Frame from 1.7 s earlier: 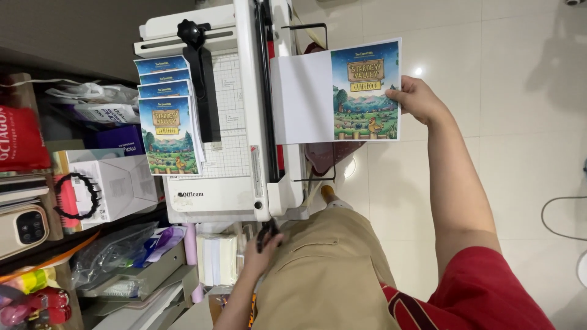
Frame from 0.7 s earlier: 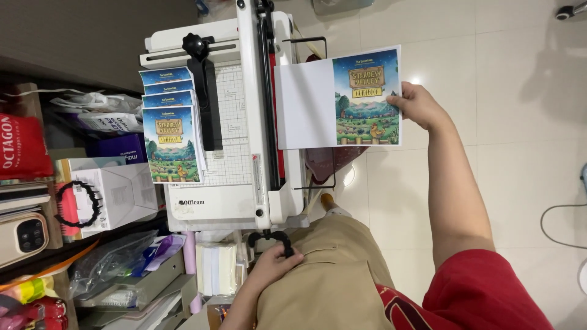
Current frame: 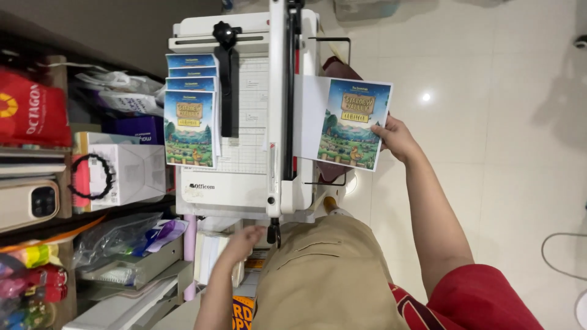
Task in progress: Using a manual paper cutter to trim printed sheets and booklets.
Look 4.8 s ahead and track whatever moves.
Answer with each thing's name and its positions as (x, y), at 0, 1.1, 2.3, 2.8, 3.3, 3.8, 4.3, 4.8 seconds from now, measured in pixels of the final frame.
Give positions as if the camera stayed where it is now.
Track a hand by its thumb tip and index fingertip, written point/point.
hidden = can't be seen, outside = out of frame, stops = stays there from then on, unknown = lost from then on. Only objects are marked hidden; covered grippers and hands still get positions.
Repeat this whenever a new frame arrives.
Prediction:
Stardew Valley printed sheet stack: (347, 123) (311, 124) (314, 102) (319, 88) (316, 87) (316, 88) (316, 105) (314, 104)
left hand: (264, 233)/(265, 230) (245, 169)/(238, 153) (274, 148)/(275, 129) (274, 132)/(282, 122) (269, 130)/(276, 112) (268, 129)/(276, 112) (272, 147)/(277, 128) (273, 146)/(276, 128)
right hand: (370, 125)/(368, 123) (325, 130)/(356, 107) (324, 144)/(344, 104) (327, 132)/(346, 90) (327, 131)/(354, 93) (344, 115)/(352, 98) (340, 130)/(347, 112) (331, 113)/(339, 108)

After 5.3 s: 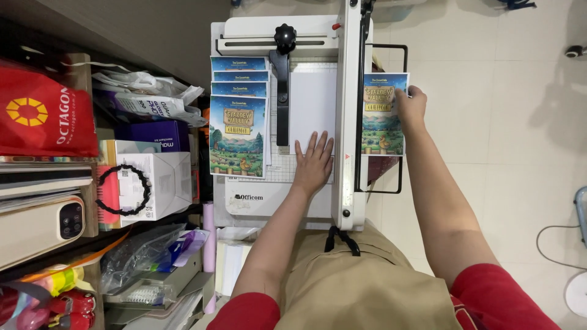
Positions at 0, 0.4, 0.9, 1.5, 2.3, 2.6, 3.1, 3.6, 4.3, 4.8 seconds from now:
left hand: (332, 158)/(334, 139) (334, 159)/(334, 139) (335, 159)/(333, 140) (323, 130)/(325, 87) (321, 138)/(323, 82) (319, 140)/(322, 84) (313, 142)/(324, 85) (315, 141)/(331, 87) (313, 138)/(336, 89) (312, 135)/(336, 89)
right hand: (396, 89)/(408, 88) (399, 90)/(410, 90) (400, 92)/(417, 76) (386, 100)/(415, 77) (404, 91)/(410, 90) (399, 96)/(414, 89) (390, 126)/(416, 111) (328, 246)/(337, 232) (353, 251)/(357, 244) (347, 242)/(357, 230)

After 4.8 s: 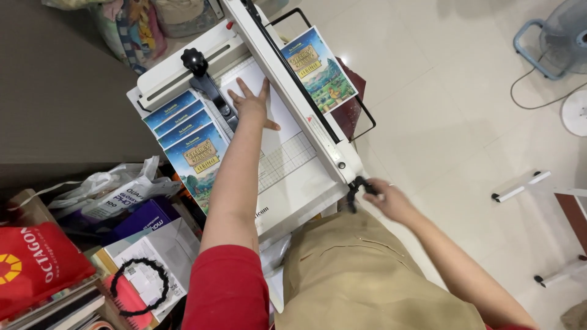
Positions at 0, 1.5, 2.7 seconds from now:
left hand: (273, 130)/(266, 79) (275, 130)/(265, 80) (351, 205)/(353, 188)
right hand: (363, 195)/(364, 181) (338, 220)/(346, 211) (363, 195)/(360, 186)

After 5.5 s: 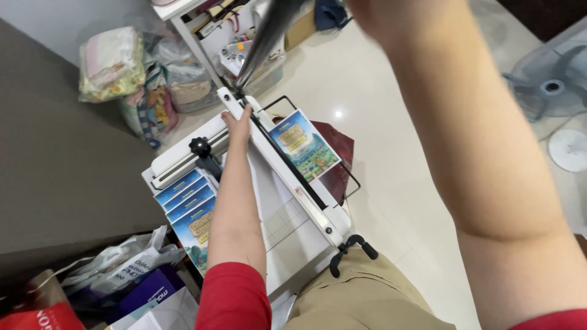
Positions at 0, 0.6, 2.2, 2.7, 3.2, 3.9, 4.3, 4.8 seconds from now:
Stardew Valley printed sheet stack: (302, 147) (302, 147) (302, 147) (302, 147) (302, 147) (303, 154) (307, 147) (322, 141)
long black cutter lever: hidden (327, 178) (307, 199) (325, 188) (332, 181) (212, 50) (217, 58) (229, 75)
left hand: (248, 105)/(223, 113) (478, 320)/(472, 262) unknown

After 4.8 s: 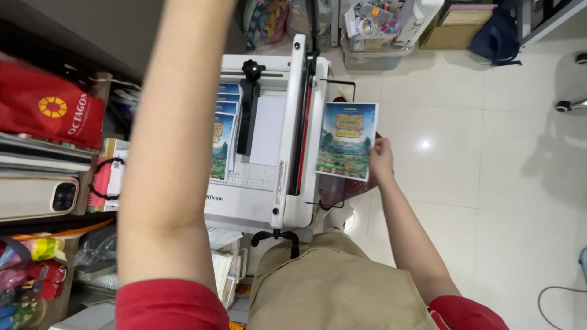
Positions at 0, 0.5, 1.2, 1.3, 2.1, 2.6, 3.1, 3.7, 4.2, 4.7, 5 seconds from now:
Stardew Valley printed sheet stack: (347, 140) (280, 181) (211, 179) (209, 179) (203, 179) (203, 179) (203, 179) (203, 179) (203, 179) (213, 182) (213, 183)
cut half stack with white back: (268, 130) (268, 130) (268, 130) (268, 130) (268, 130) (268, 130) (268, 130) (271, 132) (276, 132) (288, 134) (289, 133)
long black cutter lever: (313, 20) (312, 52) stops
left hand: (305, 28)/outside (243, 191)/(241, 168) (194, 185)/(187, 175) (194, 186)/(184, 175) (263, 235)/(275, 230) (288, 239)/(289, 238) (256, 178)/(258, 171) (257, 171)/(257, 164) (263, 177)/(266, 168) (195, 186)/(182, 178) (201, 185)/(187, 177)
right hand: (370, 150)/(373, 143) (314, 189)/(316, 183) (290, 230)/(287, 245) (289, 229)/(288, 247) (273, 235)/(280, 246) (266, 245)/(269, 249) (287, 246)/(289, 256) (261, 259)/(272, 267) (245, 259)/(255, 259) (319, 173)/(328, 172) (316, 157)/(324, 158)

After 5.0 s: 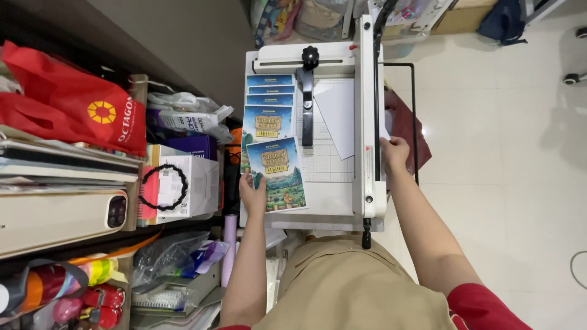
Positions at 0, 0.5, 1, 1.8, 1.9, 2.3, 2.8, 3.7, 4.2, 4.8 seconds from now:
Stardew Valley printed sheet stack: (276, 175) (280, 177) (225, 179) (241, 174) (251, 171) (267, 167) (276, 177) (281, 187) stops
cut half stack with white back: (343, 117) (416, 121) (309, 98) (278, 154) (284, 149) hidden hidden hidden hidden hidden
left hand: (265, 178)/(247, 171) (259, 178)/(257, 171) (203, 188)/(198, 179) (220, 183)/(216, 177) (230, 179)/(225, 172) (253, 173)/(242, 169) (263, 185)/(260, 168) (265, 196)/(252, 182) (253, 199)/(246, 185) (251, 201)/(250, 196)
right hand: (380, 137)/(387, 138) (452, 128)/(456, 127) (343, 108)/(337, 100) (270, 206)/(270, 195) (289, 193)/(288, 184) (284, 175)/(290, 165) (294, 200)/(322, 174) (302, 190)/(308, 181) (305, 190)/(309, 182) (308, 191)/(313, 180)

